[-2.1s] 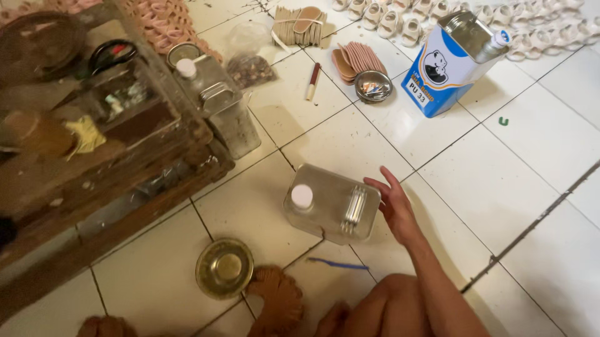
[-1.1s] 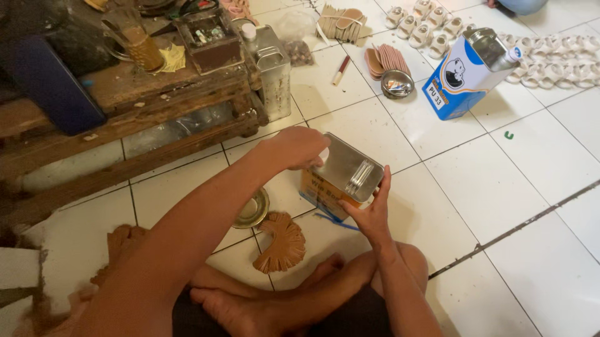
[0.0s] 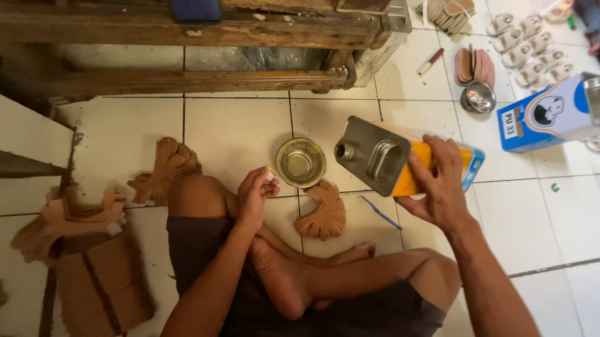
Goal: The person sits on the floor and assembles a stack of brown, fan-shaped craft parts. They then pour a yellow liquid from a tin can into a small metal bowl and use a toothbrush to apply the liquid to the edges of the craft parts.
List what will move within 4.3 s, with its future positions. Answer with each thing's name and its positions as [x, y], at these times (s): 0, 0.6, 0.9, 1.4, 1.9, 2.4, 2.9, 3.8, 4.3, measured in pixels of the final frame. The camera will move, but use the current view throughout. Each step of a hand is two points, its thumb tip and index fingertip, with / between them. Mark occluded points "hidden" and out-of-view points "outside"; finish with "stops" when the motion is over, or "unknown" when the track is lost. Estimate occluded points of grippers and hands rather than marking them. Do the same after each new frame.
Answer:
yellow glue tin can: [405, 161] [390, 137] [403, 128] [415, 120] [438, 107] [445, 100] [438, 92] [443, 103] [441, 113]
left hand: [264, 164]/[272, 165] [266, 164]/[272, 161] [263, 162]/[270, 160] [260, 160]/[270, 163] [260, 160]/[270, 163] [259, 159]/[269, 164] [256, 156]/[268, 163] stops
right hand: [397, 194]/[411, 154] [369, 185]/[337, 162] [377, 175]/[340, 167] [383, 171]/[342, 174] [383, 178]/[347, 183] [392, 177]/[353, 186] [402, 176]/[359, 193] [402, 176]/[358, 194] [389, 173]/[353, 187]

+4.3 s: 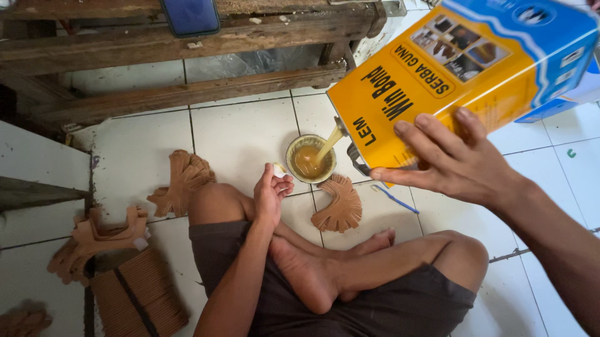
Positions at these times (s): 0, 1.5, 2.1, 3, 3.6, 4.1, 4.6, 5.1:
yellow glue tin can: [455, 89] [397, 143] [453, 119] [410, 44] [411, 21] [398, 51] stops
small white cap: [278, 169] [335, 134] [479, 69] hidden hidden hidden hidden hidden
blue toothbrush: [396, 198] [396, 198] [396, 198] [396, 198] [396, 198] [396, 198] [383, 182] [376, 188]
left hand: [268, 156]/[284, 164] [337, 139]/[333, 119] [260, 169]/[261, 164] [283, 168]/[284, 167] [282, 169]/[282, 168] [281, 170]/[277, 164] [292, 167]/[288, 163] [302, 153]/[300, 150]
right hand: [408, 157]/[375, 174] [385, 171]/[406, 125] [451, 126]/[512, 130] [387, 172]/[393, 155] [391, 58]/[409, 44] [388, 201]/[394, 183] [383, 187]/[382, 188] [367, 189]/[359, 186]

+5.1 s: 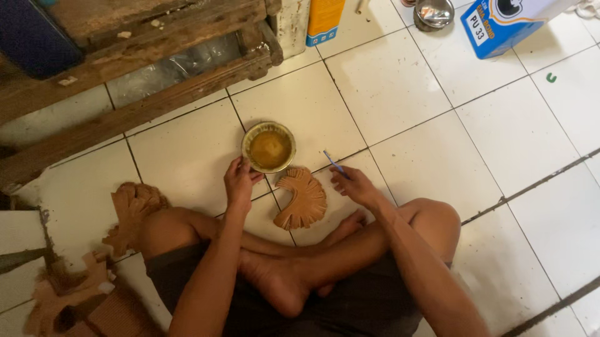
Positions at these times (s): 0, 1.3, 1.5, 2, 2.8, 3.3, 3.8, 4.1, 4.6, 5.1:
small brass-colored metal bowl: [269, 147] [280, 140] [280, 140] [287, 143] [306, 177] stops
blue toothbrush: [337, 167] [326, 164] [326, 146] [324, 145] [357, 184] [354, 179] [349, 185] [324, 176] [317, 173] [334, 181]
stack of brown fan-shaped parts: [303, 198] [257, 191] [220, 175] [221, 169] [238, 175] [238, 174] [239, 173] [230, 179] stops
left hand: [248, 150]/[249, 146] [268, 189]/[265, 190] [225, 168]/[221, 167] [225, 167]/[217, 168] [233, 179]/[221, 165] [244, 186]/[234, 181] [241, 187]/[232, 179] [265, 184]/[257, 174] [288, 188]/[288, 187] [287, 189]/[288, 187]
right hand: [331, 170]/[325, 167] [319, 171]/[314, 170] [315, 150]/[311, 152] [312, 153]/[309, 154] [344, 187]/[342, 182] [346, 185]/[343, 179] [353, 185]/[342, 179] [332, 187]/[330, 179] [327, 182]/[322, 174] [351, 196]/[348, 184]

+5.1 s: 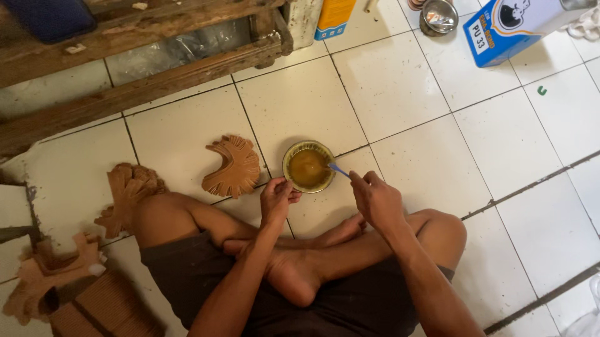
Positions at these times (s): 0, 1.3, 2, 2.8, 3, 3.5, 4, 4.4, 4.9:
blue toothbrush: [339, 170] outside outside outside outside [133, 304] [375, 188] [359, 177] [359, 177]
left hand: [291, 176]/[291, 176] outside outside outside outside outside [205, 231]/[200, 221] [245, 196]/[231, 188] [246, 198]/[228, 182]
right hand: [355, 186]/[352, 175] outside outside outside outside [159, 307]/[151, 317] [375, 183]/[365, 179] [363, 179]/[354, 176] [362, 182]/[354, 180]

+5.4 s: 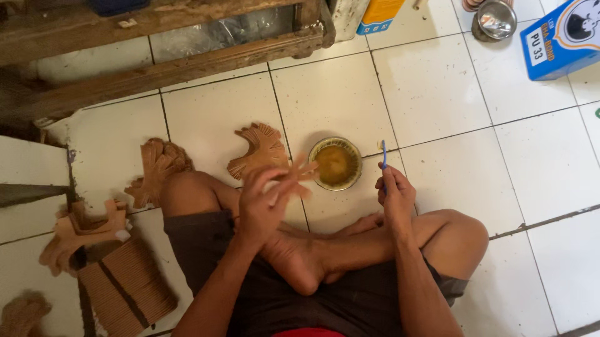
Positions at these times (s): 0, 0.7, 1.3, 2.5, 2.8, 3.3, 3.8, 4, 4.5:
blue toothbrush: [384, 160] [383, 159] [395, 168] [339, 162] [353, 164] [460, 181] [357, 208] [362, 194] [375, 209]
single brown fan-shaped part: [294, 178] [303, 175] [315, 177] [281, 190] [265, 197] [306, 209] [312, 239] [312, 240] [315, 215]
left hand: [290, 186]/[291, 178] [296, 184]/[296, 176] [309, 181]/[309, 174] [274, 187]/[277, 184] [259, 194]/[261, 188] [300, 201]/[304, 192] [316, 222]/[322, 210] [317, 221]/[318, 219] [319, 220]/[323, 202]
right hand: [388, 171]/[380, 165] [386, 170]/[379, 166] [378, 175]/[370, 178] [348, 171]/[344, 162] [366, 177]/[364, 171] [460, 205]/[463, 186] [370, 224]/[368, 205] [374, 218]/[370, 198] [384, 224]/[382, 208]

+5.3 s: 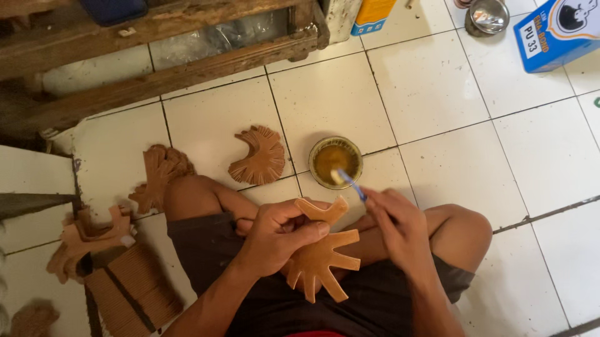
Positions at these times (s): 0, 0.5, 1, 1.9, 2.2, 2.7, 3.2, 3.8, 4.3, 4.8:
blue toothbrush: [352, 184] [346, 162] [446, 179] [366, 208] [412, 192] [375, 210] [379, 187] [366, 205] [379, 210] [410, 202]
single brown fan-shaped part: [321, 251] [280, 214] [307, 210] [316, 231] [302, 211] [306, 215] [303, 216] [295, 208] [296, 206] [292, 198]
left hand: [319, 228]/[327, 212] [268, 207]/[276, 197] [310, 213]/[315, 204] [323, 238]/[331, 213] [316, 230]/[322, 212] [320, 224]/[328, 205] [316, 225]/[324, 206] [318, 208]/[316, 186] [319, 207]/[329, 191] [312, 199]/[318, 184]
right hand: [374, 205]/[365, 190] [358, 171]/[351, 163] [450, 202]/[451, 189] [385, 223]/[381, 209] [418, 211]/[413, 197] [384, 225]/[381, 208] [395, 210]/[389, 196] [382, 225]/[378, 208] [390, 223]/[387, 207] [405, 213]/[400, 200]

